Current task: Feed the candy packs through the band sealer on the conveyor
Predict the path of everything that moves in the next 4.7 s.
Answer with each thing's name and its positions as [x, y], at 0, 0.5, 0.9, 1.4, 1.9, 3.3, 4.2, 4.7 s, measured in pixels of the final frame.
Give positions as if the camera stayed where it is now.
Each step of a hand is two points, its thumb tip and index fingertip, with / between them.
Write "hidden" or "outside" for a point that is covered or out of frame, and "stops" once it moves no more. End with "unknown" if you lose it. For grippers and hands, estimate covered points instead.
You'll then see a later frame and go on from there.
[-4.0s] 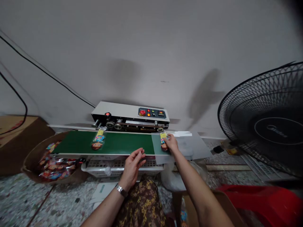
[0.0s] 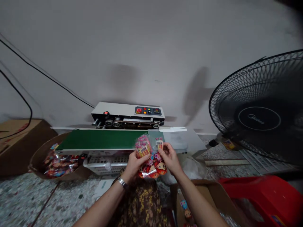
bunch of red candy packs: [147, 158] [140, 155] [140, 154] [141, 153] [139, 152] [138, 152] [137, 149] [137, 150]
red cartoon candy pack: [160, 156] [154, 142] [151, 135] [120, 134] [120, 134] hidden hidden hidden
red cartoon candy pack: hidden hidden hidden [157, 140] [158, 136] [72, 132] hidden hidden
left hand: [149, 156]/[148, 151] [141, 154]/[139, 148] [141, 152]/[140, 147] [142, 151]/[140, 146] [139, 151]/[138, 146] [139, 150]/[137, 146] [139, 147]/[136, 142] [139, 148]/[136, 143]

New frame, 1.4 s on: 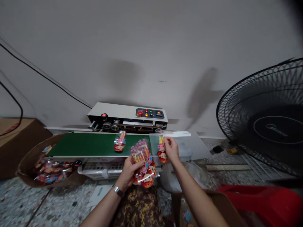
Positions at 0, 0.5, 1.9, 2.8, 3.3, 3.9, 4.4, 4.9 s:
bunch of red candy packs: [143, 164] [141, 162] [141, 163] [139, 159] [139, 160] [139, 162] [142, 168] [139, 167]
red cartoon candy pack: [162, 149] [161, 142] [63, 140] hidden hidden hidden hidden hidden
red cartoon candy pack: hidden hidden hidden [160, 146] [159, 141] [117, 141] [117, 141] hidden
red cartoon candy pack: hidden hidden hidden hidden hidden [159, 145] [150, 153] [165, 142]
left hand: [145, 162]/[143, 155] [142, 162]/[141, 155] [141, 160]/[139, 155] [142, 157]/[137, 150] [141, 158]/[138, 151] [143, 158]/[140, 151] [147, 163]/[145, 159] [141, 161]/[139, 155]
right hand: [166, 139]/[164, 140] [164, 135]/[163, 134] unknown

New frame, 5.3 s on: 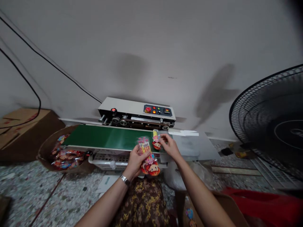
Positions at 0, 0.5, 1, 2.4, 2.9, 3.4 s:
red cartoon candy pack: [157, 140] [123, 137] [123, 137] hidden hidden hidden
red cartoon candy pack: hidden [163, 145] [168, 138] [71, 134] hidden hidden
red cartoon candy pack: hidden hidden hidden [149, 157] [155, 146] [160, 139]
left hand: [150, 152]/[146, 146] [147, 151]/[145, 146] [148, 151]/[144, 146] [147, 146]/[148, 146] [146, 151]/[146, 147] [149, 155]/[148, 151]
right hand: [160, 141]/[160, 137] [164, 142]/[166, 138] [167, 136]/[170, 133] [153, 149]/[153, 140] unknown

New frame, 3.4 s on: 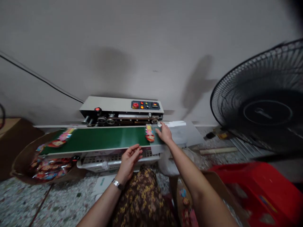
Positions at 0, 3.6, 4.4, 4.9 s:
bunch of red candy packs: hidden [191, 214] [152, 169] [137, 159]
left hand: [139, 150]/[138, 146] [191, 205]/[187, 191] [152, 167]/[148, 158] [136, 158]/[132, 151]
right hand: [156, 129]/[159, 123] [172, 183]/[173, 181] [163, 163]/[162, 157] [164, 131]/[167, 128]

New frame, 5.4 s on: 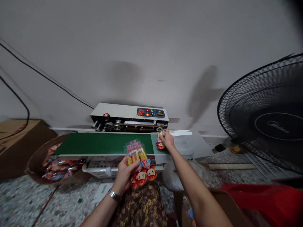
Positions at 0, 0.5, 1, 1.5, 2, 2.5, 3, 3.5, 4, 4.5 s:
red cartoon candy pack: [160, 140] [128, 142] [128, 142] hidden hidden hidden hidden hidden hidden hidden
red cartoon candy pack: hidden [154, 154] [168, 141] [144, 138] [144, 138] [144, 138] hidden hidden hidden hidden
red cartoon candy pack: hidden hidden hidden hidden hidden [167, 143] [158, 141] [124, 142] [124, 142] hidden
red cartoon candy pack: hidden hidden hidden hidden hidden hidden hidden [152, 150] [168, 141] [141, 137]
left hand: [140, 162]/[137, 155] [143, 157]/[140, 151] [141, 159]/[138, 153] [142, 158]/[139, 151] [144, 157]/[141, 151] [138, 158]/[135, 152] [140, 158]/[137, 151] stops
right hand: [161, 135]/[164, 131] [159, 145]/[158, 147] [172, 135]/[172, 136] [151, 144]/[151, 144] [156, 146]/[154, 147] [173, 137]/[172, 139] [163, 135]/[162, 135] [156, 142]/[156, 144] [172, 134]/[171, 136] [149, 145]/[149, 144]

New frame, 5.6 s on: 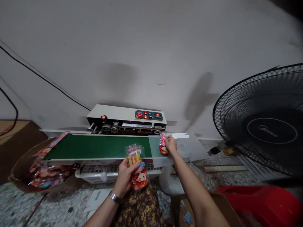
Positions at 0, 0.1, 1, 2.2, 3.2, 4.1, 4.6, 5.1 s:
red cartoon candy pack: [163, 144] [159, 145] [98, 144] hidden hidden hidden hidden hidden
red cartoon candy pack: hidden hidden [167, 145] [96, 144] hidden hidden hidden hidden
red cartoon candy pack: hidden hidden hidden [163, 144] [97, 143] hidden hidden hidden
red cartoon candy pack: hidden hidden hidden hidden [134, 166] [140, 166] [151, 152] [158, 143]
left hand: [139, 163]/[136, 157] [139, 162]/[136, 156] [139, 163]/[135, 156] [140, 162]/[137, 156] [134, 157]/[134, 155] [136, 156]/[137, 153] [134, 158]/[132, 152] [135, 169]/[133, 163]
right hand: [165, 139]/[165, 140] [162, 138]/[162, 138] [171, 137]/[170, 138] [165, 138]/[165, 139] unknown

